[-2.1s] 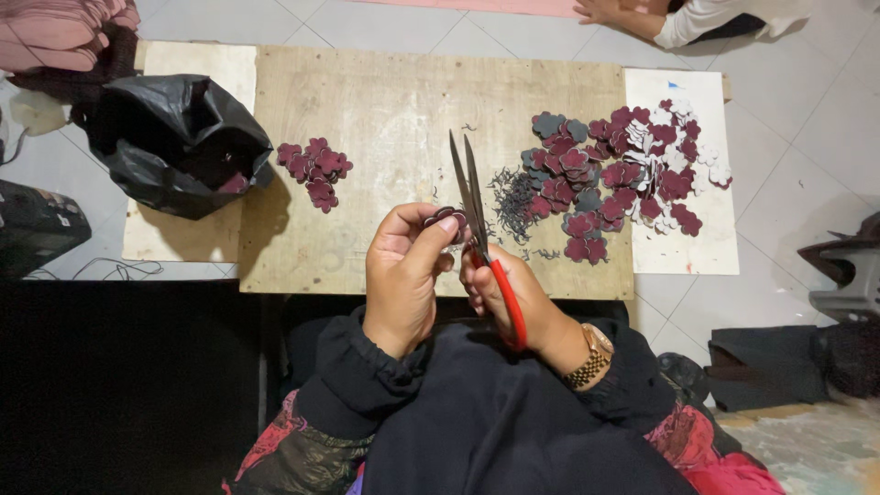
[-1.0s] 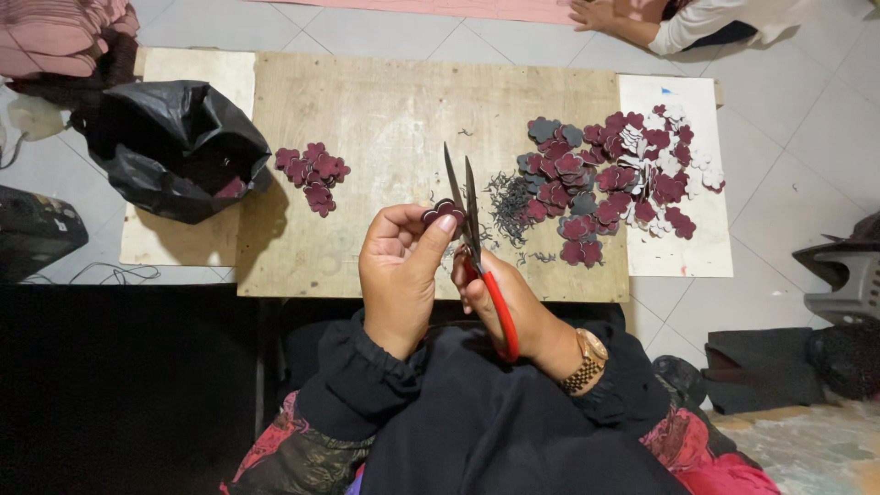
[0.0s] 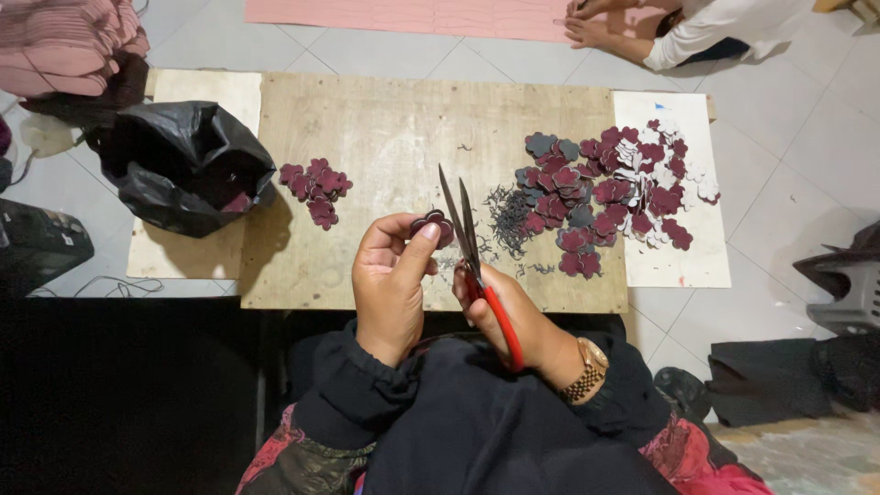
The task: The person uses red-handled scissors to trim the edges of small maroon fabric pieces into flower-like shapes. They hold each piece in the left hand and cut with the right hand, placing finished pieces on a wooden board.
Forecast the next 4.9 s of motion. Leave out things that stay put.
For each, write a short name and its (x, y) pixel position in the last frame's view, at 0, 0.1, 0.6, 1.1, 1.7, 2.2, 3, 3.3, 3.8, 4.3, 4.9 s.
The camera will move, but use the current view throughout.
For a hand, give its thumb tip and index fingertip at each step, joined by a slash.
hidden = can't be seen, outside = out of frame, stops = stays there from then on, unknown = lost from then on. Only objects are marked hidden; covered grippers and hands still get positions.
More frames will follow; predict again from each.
maroon fabric flower piece: (433, 228) (436, 232) (438, 229) (435, 230) (430, 228) (439, 236) (444, 249) (457, 259) (460, 259) (454, 253) (442, 256)
left hand: (430, 232)/(423, 221) (434, 235)/(427, 224) (436, 236)/(425, 223) (431, 232)/(424, 221) (426, 231)/(398, 201) (437, 242)/(406, 208) (441, 257)/(424, 224) (452, 261)/(441, 256) (453, 261)/(447, 262) (448, 257)/(441, 251) (433, 250)/(433, 245)
right hand: (475, 309)/(459, 295) (475, 312)/(456, 292) (470, 309)/(456, 291) (469, 304)/(466, 305) (470, 311)/(463, 308) (476, 319)/(462, 305) (480, 327)/(452, 304) (490, 324)/(447, 296) (482, 322)/(453, 298) (480, 316)/(462, 303) (475, 315)/(468, 309)

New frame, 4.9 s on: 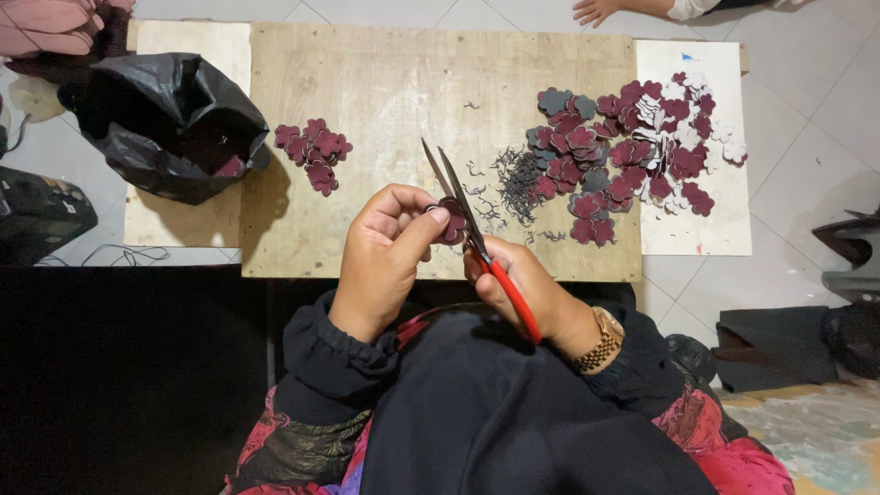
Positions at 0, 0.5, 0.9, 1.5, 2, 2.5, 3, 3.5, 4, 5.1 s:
maroon fabric flower piece: (447, 221) (431, 218) (419, 212) (418, 206) (437, 210) (440, 210) (431, 200) (443, 203) (437, 202) (459, 215)
left hand: (438, 215)/(438, 210) (428, 214)/(424, 206) (425, 215)/(415, 193) (422, 206)/(417, 194) (442, 215)/(433, 205) (443, 214)/(434, 202) (430, 206)/(409, 173) (441, 215)/(409, 173) (428, 212)/(392, 156) (451, 220)/(448, 212)
right hand: (482, 284)/(475, 278) (474, 288)/(477, 284) (467, 284)/(474, 283) (472, 288)/(471, 282) (483, 297)/(463, 270) (482, 286)/(466, 270) (478, 290)/(475, 279) (484, 295)/(469, 275) (481, 292)/(481, 286) (502, 300)/(453, 270)

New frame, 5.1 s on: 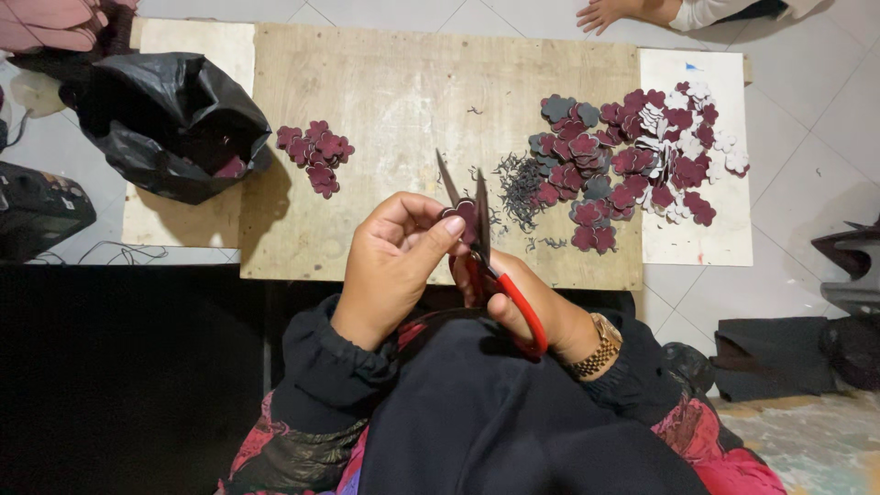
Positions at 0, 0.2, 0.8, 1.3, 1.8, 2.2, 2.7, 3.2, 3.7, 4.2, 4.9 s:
red-handled scissors: (484, 258) (489, 259) (488, 256) (489, 248) (486, 247) (484, 247) (482, 247) (475, 249) (489, 238) (480, 250) (479, 248)
maroon fabric flower piece: (461, 220) (467, 228) (470, 233) (474, 228) (469, 225) (458, 224) (449, 222) (436, 213) (428, 208) (444, 213) (442, 211)
left hand: (452, 225)/(450, 217) (462, 238)/(457, 230) (465, 234)/(460, 232) (467, 229)/(462, 228) (461, 227)/(457, 225) (450, 220)/(448, 219) (443, 215)/(440, 212) (433, 210)/(431, 206) (428, 208)/(432, 200) (448, 218)/(442, 198) (443, 213)/(437, 199)
right hand: (503, 307)/(453, 275) (505, 306)/(453, 274) (495, 304)/(453, 273) (492, 294)/(458, 263) (492, 293)/(473, 274) (487, 290)/(474, 278) (485, 288)/(482, 285) (475, 282)/(475, 285) (481, 272)/(472, 269) (481, 294)/(462, 267) (481, 286)/(469, 275)

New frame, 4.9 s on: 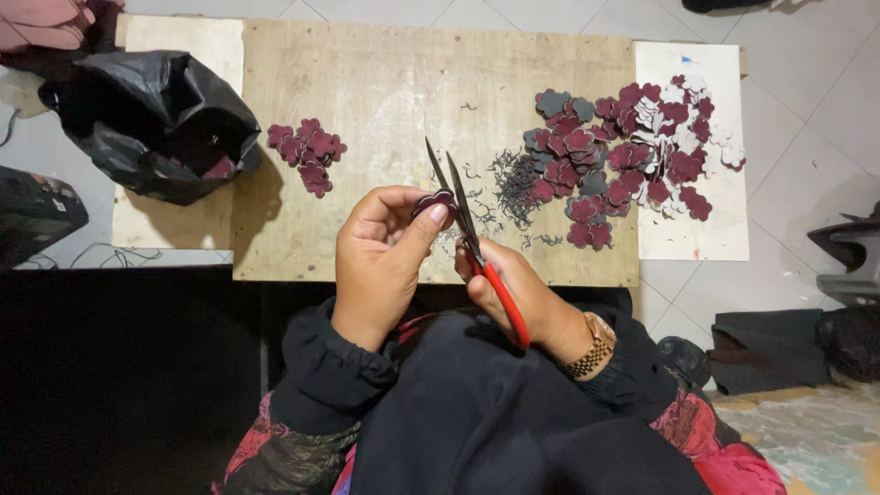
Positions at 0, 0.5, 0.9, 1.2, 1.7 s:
left hand: (436, 212)/(429, 197) (431, 215)/(420, 185) (428, 213)/(408, 176) (425, 210)/(400, 170) (438, 222)/(411, 176)
right hand: (475, 286)/(464, 273) (470, 288)/(469, 283) (470, 287)/(469, 286) (471, 293)/(468, 287) (480, 306)/(463, 283)

